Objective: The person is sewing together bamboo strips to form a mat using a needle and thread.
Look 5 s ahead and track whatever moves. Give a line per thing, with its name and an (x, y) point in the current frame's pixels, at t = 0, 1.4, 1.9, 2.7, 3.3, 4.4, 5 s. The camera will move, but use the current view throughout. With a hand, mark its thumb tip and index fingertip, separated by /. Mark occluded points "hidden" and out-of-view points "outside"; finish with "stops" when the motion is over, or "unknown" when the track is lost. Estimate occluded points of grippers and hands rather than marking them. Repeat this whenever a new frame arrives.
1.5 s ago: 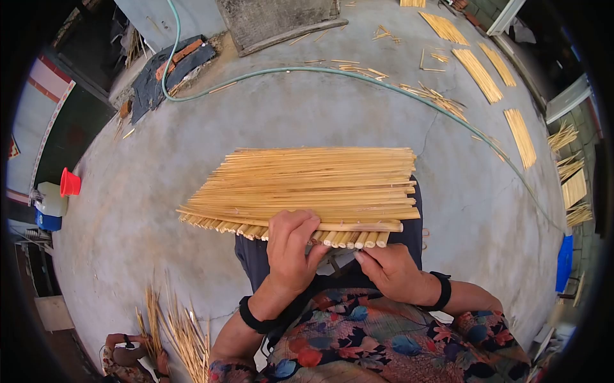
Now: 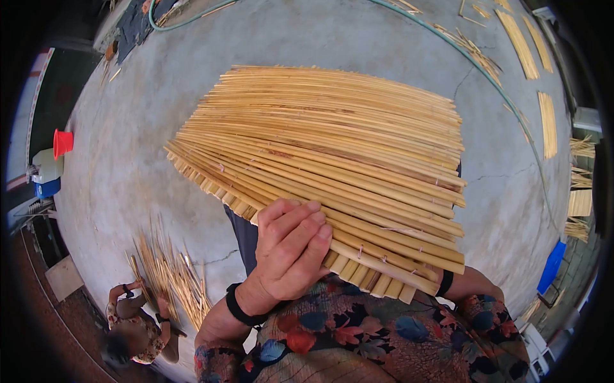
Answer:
bamboo strip mat: (326, 172) (307, 157) (302, 153) (252, 178) (229, 179) (233, 216) (219, 214)
metal sewing needle: hidden hidden hidden (420, 262) (290, 216) hidden hidden
thin pink thread: hidden hidden hidden hidden hidden (379, 128) (260, 193)
left hand: (339, 258)/(328, 228) (322, 229)/(315, 196) (320, 215)/(310, 186) (304, 209)/(295, 193) (310, 232)/(288, 208) (265, 249)/(260, 209) (264, 236)/(251, 216)
right hand: (371, 261)/(357, 246) (358, 250)/(352, 225) (352, 218)/(335, 213) (451, 268)/(448, 252) (292, 221)/(313, 209) outside (262, 170)/(258, 161)

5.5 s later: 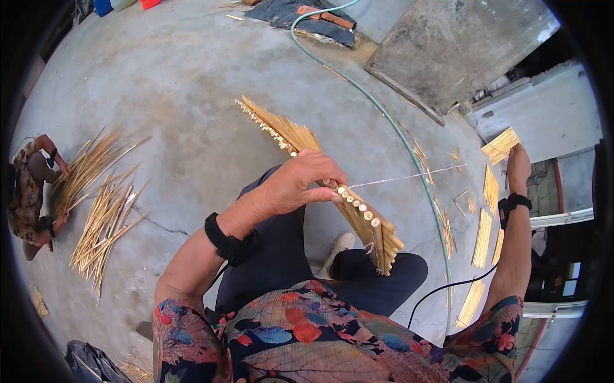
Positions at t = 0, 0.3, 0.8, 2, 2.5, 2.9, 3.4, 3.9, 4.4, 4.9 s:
bamboo strip mat: (321, 177) (322, 175) (313, 158) (339, 171) (336, 170) (331, 191) (327, 187) (320, 187) stops
metal sewing needle: hidden hidden hidden hidden hidden (387, 175) (328, 232) (319, 241) stops
thin pink thread: (408, 177) (382, 184) (350, 191) (378, 180) (377, 179) (352, 178) (347, 177) (336, 181) stops
left hand: (339, 200)/(342, 182) (340, 201)/(346, 185) (336, 213)/(344, 188) (326, 243)/(338, 221) (326, 238)/(329, 228) (292, 245)/(308, 215) (294, 238)/(301, 221) (299, 239)/(304, 223) (302, 236)/(307, 222) (299, 229)/(307, 223)
right hand: (507, 142)/(509, 142) (422, 150)/(413, 154) (353, 196)/(347, 194) (386, 162)/(379, 193) (380, 159)/(375, 193) (393, 176)/(388, 180) (345, 234)/(336, 233) (335, 245)/(334, 242) (348, 252)/(339, 245) (348, 261)/(338, 247)

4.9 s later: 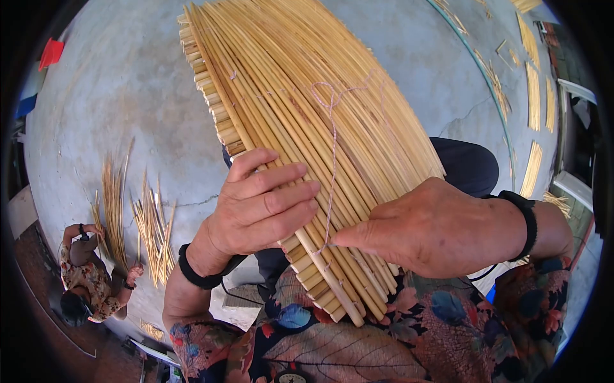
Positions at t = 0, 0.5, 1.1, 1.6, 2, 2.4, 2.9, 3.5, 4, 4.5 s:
bamboo strip mat: (312, 132) (309, 129) (308, 129) (290, 132) (310, 132) (330, 90) (320, 91) (314, 96) (311, 96) (328, 67)
metal sewing needle: (330, 245) (333, 246) (337, 246) (342, 228) (409, 137) (445, 84) (443, 89) (428, 93) (414, 119) (414, 83)
thin pink thread: (332, 115) (330, 111) (330, 114) (314, 119) (340, 104) (375, 86) (415, 67) hidden hidden hidden
left hand: (303, 211)/(309, 205) (299, 214)/(308, 206) (303, 217)/(311, 208) (317, 233)/(318, 190) (354, 178)/(351, 135) (380, 129)/(378, 83) (378, 134)/(367, 91) (370, 132)/(357, 88) (366, 121)/(352, 84) (383, 112)/(378, 76)
right hand: (380, 257)/(363, 238) (380, 261)/(367, 244) (390, 259)/(367, 236) (396, 232)/(381, 220) (466, 117)/(428, 119) (476, 80)/(451, 69) (468, 90)/(452, 84) (445, 87)/(430, 83) (429, 90)/(410, 85) (460, 87)/(434, 80)

